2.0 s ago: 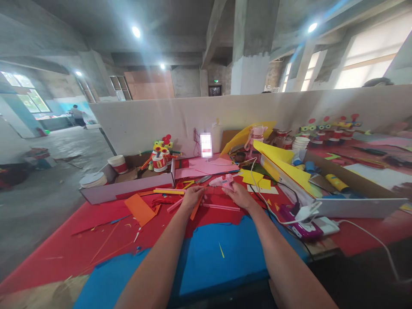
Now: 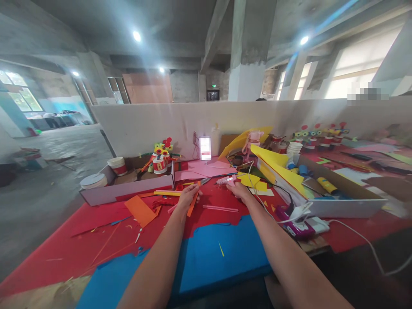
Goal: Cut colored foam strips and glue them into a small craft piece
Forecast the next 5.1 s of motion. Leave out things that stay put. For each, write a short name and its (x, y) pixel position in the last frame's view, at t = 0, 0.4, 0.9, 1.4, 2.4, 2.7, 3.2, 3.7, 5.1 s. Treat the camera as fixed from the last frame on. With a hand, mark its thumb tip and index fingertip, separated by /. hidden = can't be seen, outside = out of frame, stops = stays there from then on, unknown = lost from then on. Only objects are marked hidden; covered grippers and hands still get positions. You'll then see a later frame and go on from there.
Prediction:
orange foam strip: (193, 201) (194, 201) (194, 202) (194, 201) (201, 207) (202, 202) (202, 206) (202, 209) (208, 210)
pink foam strip: (220, 209) (220, 209) (209, 208) (208, 209) (219, 189) (220, 185) (218, 188) stops
left hand: (202, 185)/(200, 188) (202, 185)/(200, 188) (203, 185)/(201, 188) (202, 185)/(200, 188) (211, 187)/(207, 192) (209, 184)/(208, 187) (211, 187)/(207, 192) (214, 189)/(211, 194) (215, 190)/(213, 192)

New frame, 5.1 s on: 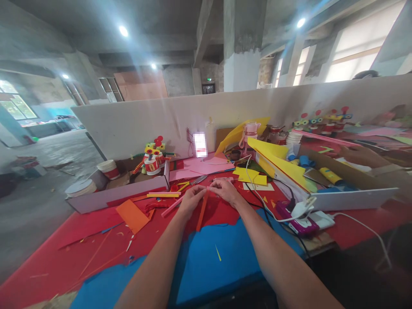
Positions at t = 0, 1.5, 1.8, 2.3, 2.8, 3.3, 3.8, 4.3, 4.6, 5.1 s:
orange foam strip: (203, 211) (226, 188) (218, 191) (219, 182) (220, 180) (221, 180) (222, 179) (223, 179) (221, 180) (219, 179)
pink foam strip: (213, 190) (211, 165) (198, 176) (193, 175) (195, 171) (199, 171) (200, 171) (201, 171) (198, 170) (194, 170)
left hand: (209, 190)/(208, 192) (204, 186)/(203, 185) (201, 185)/(200, 186) (200, 185)/(198, 189) (205, 186)/(203, 190) (203, 185)/(202, 189) (197, 182)/(195, 194) (202, 185)/(202, 193) (204, 185)/(204, 189) (203, 186)/(201, 189)
right hand: (207, 188)/(210, 191) (207, 182)/(206, 183) (202, 189)/(204, 190) (201, 189)/(202, 191) (204, 186)/(205, 191) (205, 185)/(205, 189) (205, 184)/(206, 190) (207, 183)/(208, 188) (205, 185)/(206, 191) (206, 186)/(207, 188)

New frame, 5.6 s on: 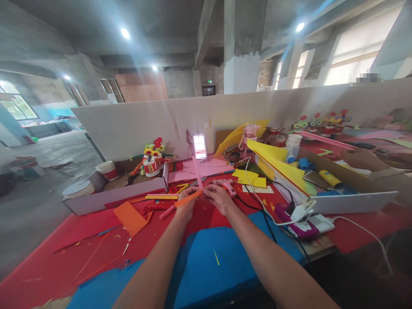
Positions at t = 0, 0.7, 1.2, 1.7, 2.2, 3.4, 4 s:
orange foam strip: (189, 198) (187, 187) (187, 189) (186, 188) (195, 174) (193, 176) (196, 174)
pink foam strip: (197, 172) (206, 168) (207, 173) (208, 172) (219, 176) (218, 186) (220, 185)

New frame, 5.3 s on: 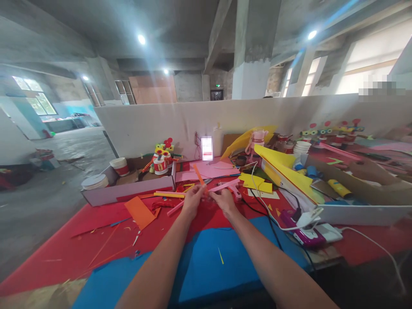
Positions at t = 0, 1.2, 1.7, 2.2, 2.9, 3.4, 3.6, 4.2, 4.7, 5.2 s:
orange foam strip: (199, 176) (204, 174) (202, 174) (206, 176) (219, 177) (223, 183) (227, 185) stops
pink foam strip: (225, 185) (227, 185) (225, 184) (200, 195) (199, 182) (204, 183) (208, 181) (207, 181) (206, 178) (209, 176)
left hand: (205, 185)/(205, 191) (211, 189)/(209, 194) (209, 189)/(207, 193) (210, 193)/(208, 195) (210, 188)/(206, 194) (207, 187)/(205, 193) (205, 186)/(206, 191) (209, 190)/(208, 193) (211, 190)/(209, 193) (208, 187)/(208, 193)

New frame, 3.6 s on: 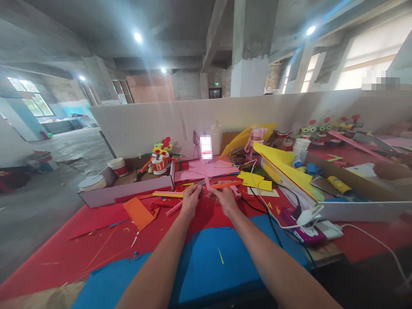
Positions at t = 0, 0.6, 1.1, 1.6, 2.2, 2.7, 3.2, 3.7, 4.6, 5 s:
orange foam strip: (227, 184) (226, 184) (225, 184) (226, 184) (224, 185) (196, 193) (194, 188) (194, 187) (200, 178) (199, 179)
pink foam strip: (207, 180) (206, 180) (205, 177) (208, 175) (205, 179) (206, 176) (210, 175) (214, 177) (222, 181) (220, 182)
left hand: (204, 185)/(205, 190) (208, 189)/(207, 192) (210, 189)/(208, 192) (207, 186)/(207, 192) (208, 188)/(205, 193) (207, 193)/(207, 193) (209, 188)/(207, 195) stops

